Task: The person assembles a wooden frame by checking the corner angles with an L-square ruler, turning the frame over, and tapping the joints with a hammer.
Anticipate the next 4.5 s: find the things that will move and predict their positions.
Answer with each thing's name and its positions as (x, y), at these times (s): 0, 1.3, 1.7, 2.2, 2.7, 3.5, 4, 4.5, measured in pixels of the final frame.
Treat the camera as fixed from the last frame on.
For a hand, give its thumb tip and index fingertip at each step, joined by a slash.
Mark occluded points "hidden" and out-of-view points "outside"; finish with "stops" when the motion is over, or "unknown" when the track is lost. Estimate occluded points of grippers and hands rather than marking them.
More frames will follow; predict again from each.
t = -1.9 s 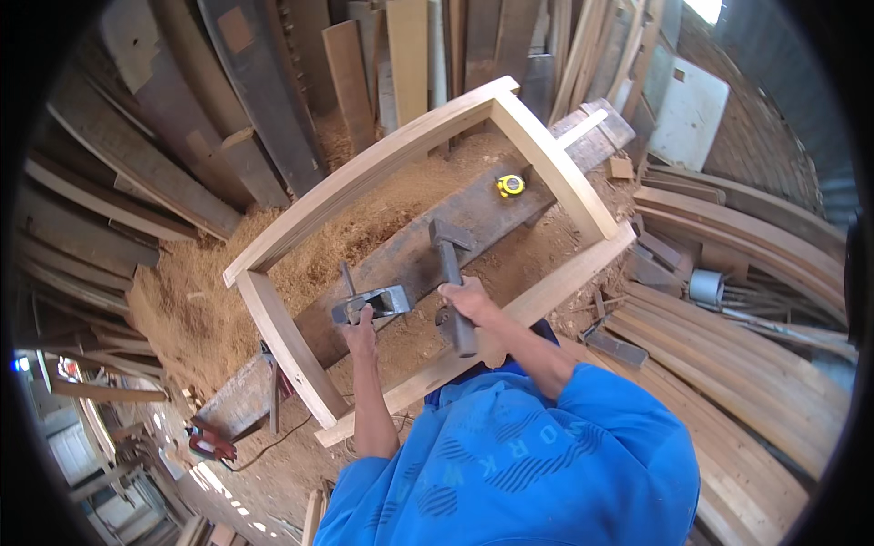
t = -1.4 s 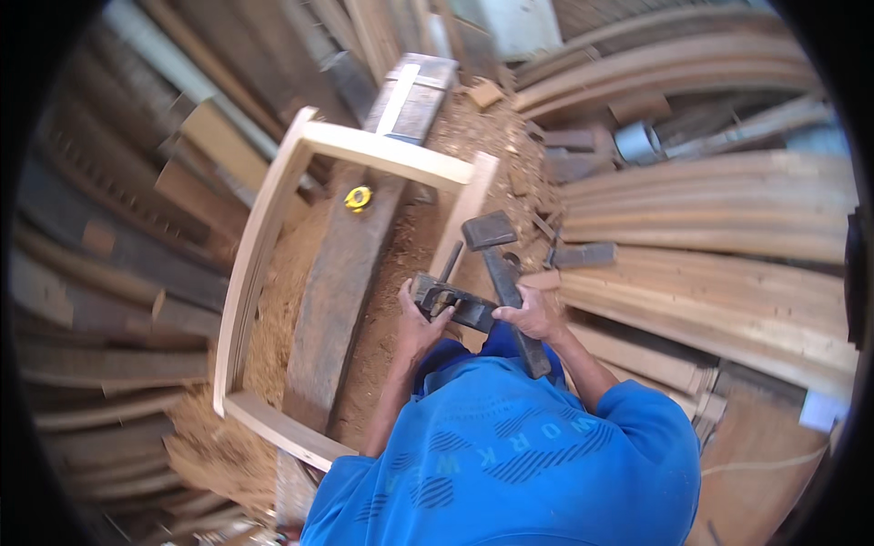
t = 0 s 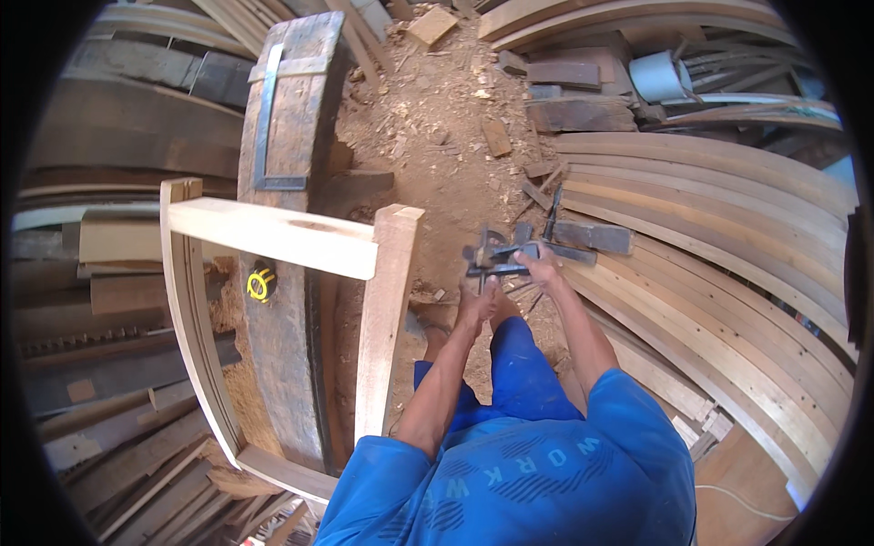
wooden frame: (287, 348) (296, 351) (270, 383) (202, 525) (198, 526) (191, 525) (192, 539) (226, 539)
hand plane: (494, 263) (510, 169) stops
dark wooden mallet: (544, 250) (551, 278) (551, 278) hidden hidden hidden hidden hidden
left hand: (494, 279)/(467, 281) (233, 377)/(216, 368) (206, 426)/(188, 417) (186, 534)/(176, 535) (242, 520)/(239, 524) (251, 529)/(228, 512) outside/(241, 525) (313, 524)/(295, 496)
right hand: (515, 254)/(521, 247) (434, 311)/(415, 314) (416, 322)/(398, 321) unknown

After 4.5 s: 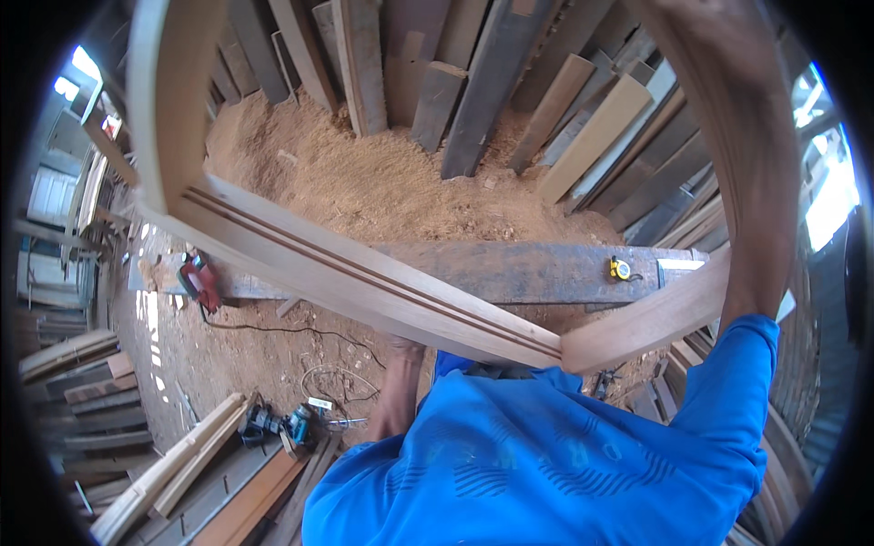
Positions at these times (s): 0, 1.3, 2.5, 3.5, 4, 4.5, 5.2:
wooden frame: (437, 177) (521, 281) (514, 283) (521, 279) (524, 291) (518, 287) (518, 284)
yellow tape measure: (619, 269) (619, 269) (615, 278) (679, 306) (662, 314) (693, 334) (591, 280)
left hand: (362, 309)/(384, 272) (501, 359)/(517, 351) (410, 338)/(372, 351) (377, 290)/(342, 276) (379, 292)/(348, 276) (534, 373)/(527, 370) (544, 379)/(543, 361)
right hand: outside (533, 181)/(531, 162) (611, 289)/(624, 271) (670, 303)/(682, 312) (654, 314)/(664, 322) (702, 332)/(693, 323) (607, 280)/(611, 278)

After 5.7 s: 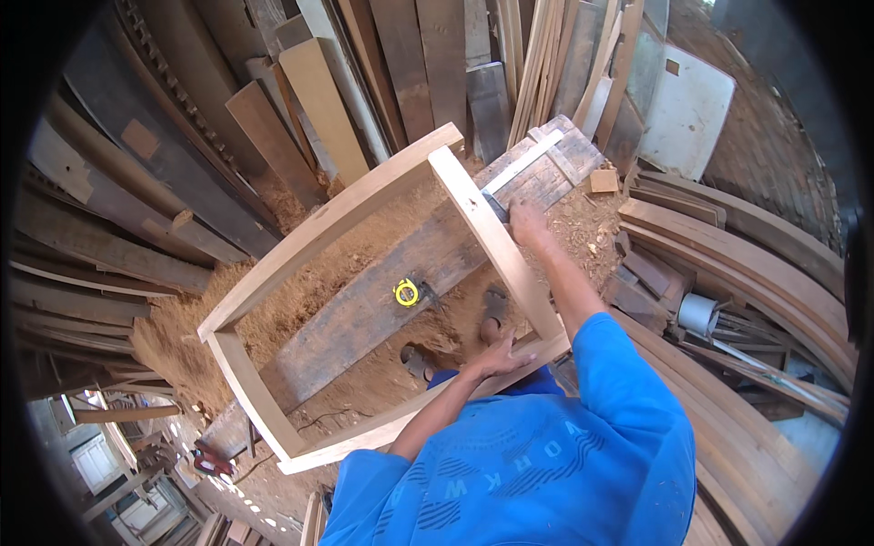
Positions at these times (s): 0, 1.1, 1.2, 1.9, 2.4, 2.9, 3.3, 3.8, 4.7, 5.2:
metal L-square ruler: (516, 168) (415, 266) (410, 268) (451, 274) (502, 282) (501, 285) (504, 284) (503, 282) (350, 376) (269, 426)
left hand: (535, 359)/(511, 330) (450, 287)/(465, 280) (455, 294)/(471, 306) (477, 325)/(470, 328) (509, 349)/(507, 344) (509, 349)/(507, 341) (509, 349)/(508, 341) (510, 350)/(508, 345) (401, 373)/(389, 367) (295, 454)/(278, 457)
right hand: (505, 222)/(516, 204) (494, 312)/(484, 284) (543, 275)/(540, 256) (572, 296)/(571, 292) (572, 297)/(571, 292) (571, 296)/(570, 292) (571, 297)/(570, 292) (571, 297)/(569, 293) (392, 344)/(402, 362) (312, 429)/(322, 424)

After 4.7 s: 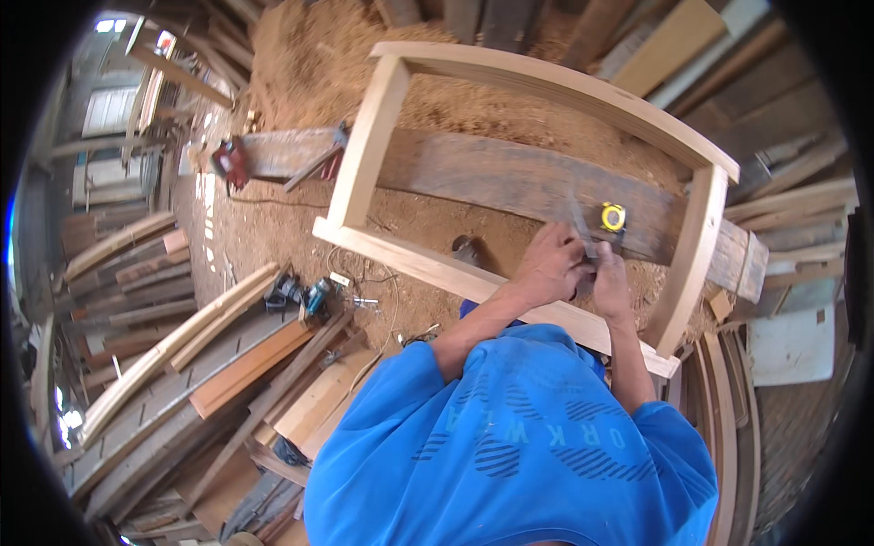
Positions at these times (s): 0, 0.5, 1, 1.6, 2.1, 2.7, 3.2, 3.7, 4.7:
metal L-square ruler: (580, 229) (409, 177) (389, 179) (392, 176) (393, 178) (395, 185) stops
left hand: (588, 268)/(588, 254) (345, 223)/(324, 210) (349, 229)/(338, 215) (351, 231)/(341, 217) (354, 230)/(350, 218) (355, 239)/(352, 229) stops
right hand: (602, 241)/(577, 258) (407, 219)/(418, 224) (386, 233)/(390, 231) (390, 233)/(394, 232) (391, 235)/(395, 233) (394, 240)/(398, 237) (395, 247)/(398, 243) stops

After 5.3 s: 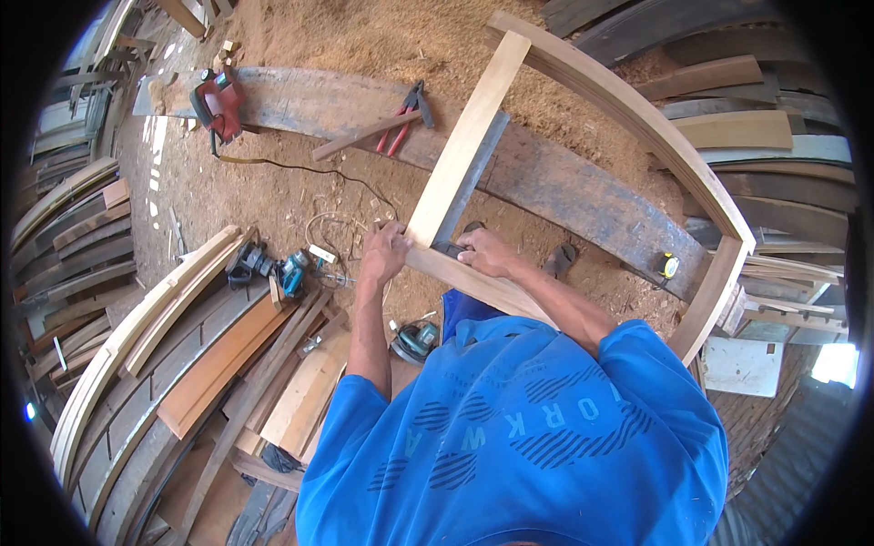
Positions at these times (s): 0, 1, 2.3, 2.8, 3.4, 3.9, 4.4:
metal L-square ruler: (468, 186) (607, 191) (667, 314) (668, 315) (685, 226) (700, 207) (696, 205)
left hand: (408, 242)/(402, 230) (609, 249)/(602, 240) (644, 358)/(641, 350) (646, 358)/(641, 351) (702, 257)/(698, 259) (716, 241)/(713, 243) (714, 240)/(710, 241)
right hand: (461, 258)/(462, 252) (687, 269)/(692, 256) (692, 320)/(690, 320) (694, 319)/(694, 321) (713, 279)/(711, 282) stops

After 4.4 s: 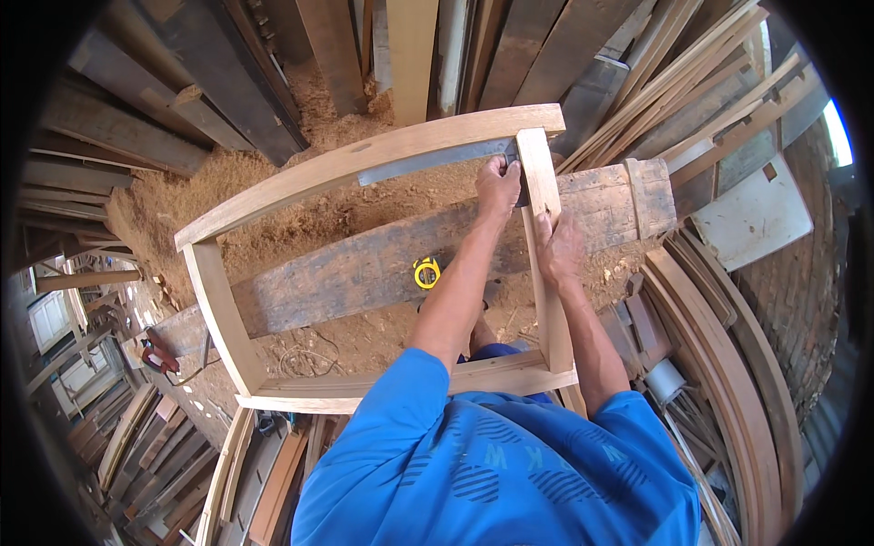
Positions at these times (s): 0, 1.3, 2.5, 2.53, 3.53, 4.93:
wooden frame: (385, 266) (385, 266) (385, 266) (385, 266) (391, 255) (419, 231)
metal L-square ruler: (448, 156) (328, 251) (237, 275) (236, 277) (271, 272) (271, 333)
left hand: (516, 161)/(516, 165) (363, 206)/(367, 211) (227, 218)/(228, 223) (227, 218)/(228, 224) (298, 266)/(305, 272) (264, 386)/(265, 374)
right hand: (543, 216)/(559, 219) (551, 208)/(562, 205) (576, 276)/(625, 257) (576, 276)/(625, 258) (568, 266)/(604, 249) (292, 381)/(294, 371)

